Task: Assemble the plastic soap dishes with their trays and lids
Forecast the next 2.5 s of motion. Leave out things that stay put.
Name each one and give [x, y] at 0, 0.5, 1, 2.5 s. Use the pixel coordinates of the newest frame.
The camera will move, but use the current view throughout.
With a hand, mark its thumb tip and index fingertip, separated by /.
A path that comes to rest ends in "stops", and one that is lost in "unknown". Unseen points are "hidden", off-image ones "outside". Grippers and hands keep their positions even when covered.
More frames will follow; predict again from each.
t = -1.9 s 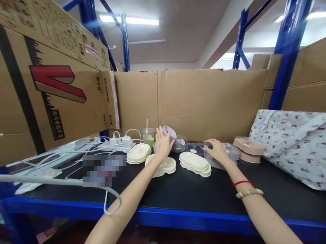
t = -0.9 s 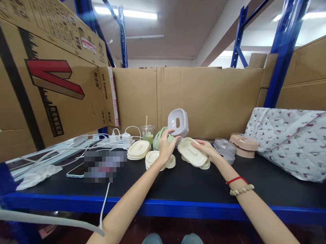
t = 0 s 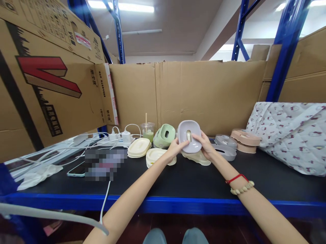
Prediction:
lavender soap dish: [190, 136] [185, 134] [185, 136] [183, 142]
cream plastic tray: [189, 136] [184, 134] [185, 136] [182, 141]
left hand: [192, 140]/[189, 138] [190, 142]/[186, 136] [183, 132]/[187, 136] [179, 134]/[175, 141]
right hand: [191, 134]/[190, 131] [187, 137]/[186, 135] [188, 136]/[185, 137] [192, 130]/[185, 131]

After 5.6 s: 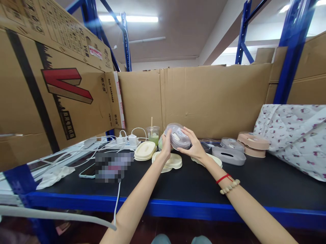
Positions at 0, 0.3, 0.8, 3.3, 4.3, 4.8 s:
lavender soap dish: [177, 138] [179, 138] [178, 139] [183, 133] [234, 140] [234, 141]
clear plastic lid: [178, 135] [179, 135] [179, 137] [183, 129] [233, 136] [234, 137]
left hand: [171, 128]/[173, 131] [172, 131]/[172, 129] [177, 128]/[174, 129] [167, 127]/[167, 129] [168, 132]/[169, 132] [175, 145]/[168, 136]
right hand: [176, 148]/[178, 130] [184, 135]/[184, 127] [181, 135]/[181, 131] [191, 129]/[189, 129] [227, 137]/[241, 133] [212, 139]/[211, 132]

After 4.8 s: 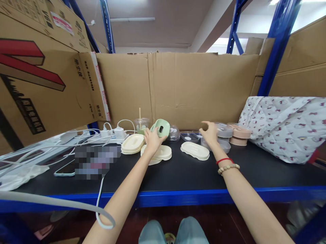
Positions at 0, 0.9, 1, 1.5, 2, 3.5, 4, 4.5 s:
green soap dish: [161, 129] [158, 111] [162, 113] [160, 116] [161, 115] [175, 127] [166, 125] [168, 128]
cream plastic tray: [195, 150] [191, 153] [191, 153] [191, 154] hidden [174, 127] [166, 124] [168, 127]
left hand: [165, 136]/[158, 128] [160, 119]/[156, 118] [161, 119]/[158, 118] [158, 120]/[158, 119] [160, 122]/[150, 120] [175, 125]/[172, 130] [162, 125]/[163, 127] [164, 126]/[168, 124]
right hand: [201, 129]/[200, 123] [183, 143]/[183, 142] [183, 143]/[182, 141] [184, 142]/[182, 139] unknown

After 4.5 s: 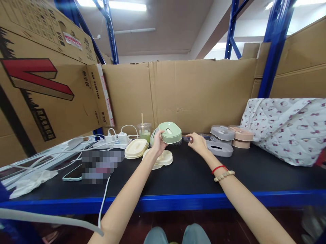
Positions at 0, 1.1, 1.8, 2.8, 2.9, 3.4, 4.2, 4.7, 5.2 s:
green soap dish: [170, 133] [173, 134] [174, 134] [173, 135] [173, 134] [175, 136] [172, 135] [170, 135] [186, 123]
clear plastic lid: [187, 138] [172, 130] [173, 130] [173, 132] [173, 131] [175, 133] [172, 132] [171, 131] [188, 119]
left hand: [165, 131]/[169, 129] [175, 131]/[173, 128] [167, 126]/[174, 127] [163, 127]/[170, 128] [162, 129]/[171, 128] [163, 130]/[172, 129] [168, 128]/[167, 127] [166, 127]/[167, 128] [169, 126]/[167, 127]
right hand: [190, 143]/[185, 139] [173, 139]/[175, 126] [172, 140]/[174, 127] [170, 145]/[173, 128] [172, 142]/[174, 128] [173, 139]/[174, 128] [172, 133]/[173, 130] [176, 132]/[174, 132] [199, 122]/[198, 121]

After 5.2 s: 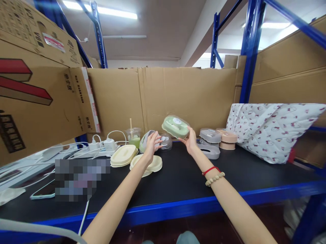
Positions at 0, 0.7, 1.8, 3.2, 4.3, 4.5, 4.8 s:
green soap dish: [176, 127] [214, 129] stops
clear plastic lid: [177, 123] [215, 125] stops
lavender soap dish: [148, 140] [148, 140] [150, 139] [153, 127] [174, 137] stops
cream plastic tray: [124, 154] [124, 154] [124, 154] [124, 154] [117, 158] [128, 151] [127, 143]
left hand: [158, 131]/[157, 132] [156, 135]/[157, 134] [157, 136]/[158, 135] [153, 130]/[154, 131] [132, 145]/[128, 143] [133, 151]/[121, 147] [129, 142]/[122, 134]
right hand: [188, 126]/[187, 125] [210, 128]/[225, 126] [203, 134]/[203, 130] [183, 146]/[179, 143] [177, 140]/[178, 135] stops

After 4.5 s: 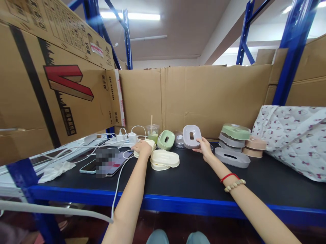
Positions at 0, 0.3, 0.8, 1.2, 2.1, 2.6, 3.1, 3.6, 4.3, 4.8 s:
lavender soap dish: [192, 136] [192, 136] [184, 137] [186, 145] [187, 142] [184, 145] [181, 139] [170, 135] [171, 138] [171, 138]
cream plastic tray: [148, 145] [148, 137] [178, 149] [177, 147] [179, 147] [183, 144] [182, 138] [171, 135] stops
clear plastic lid: [210, 146] [210, 146] [210, 146] [210, 146] [210, 146] [210, 146] [210, 146] [202, 145] [197, 148] [198, 130]
left hand: [152, 145]/[142, 141] [149, 137]/[144, 129] [174, 130]/[178, 131] [180, 133]/[179, 132] [177, 133]/[182, 136] [181, 137]/[181, 140] [178, 135]/[179, 134] [167, 134]/[167, 134] [162, 133]/[165, 133] [164, 133]/[167, 135]
right hand: [194, 139]/[195, 135] [195, 139]/[195, 136] [188, 137]/[186, 137] [187, 139]/[185, 135] [190, 138]/[187, 138] [189, 137]/[185, 137] [185, 139]/[183, 141] [200, 151]/[203, 143] [195, 154]/[191, 151] [202, 129]/[203, 125]

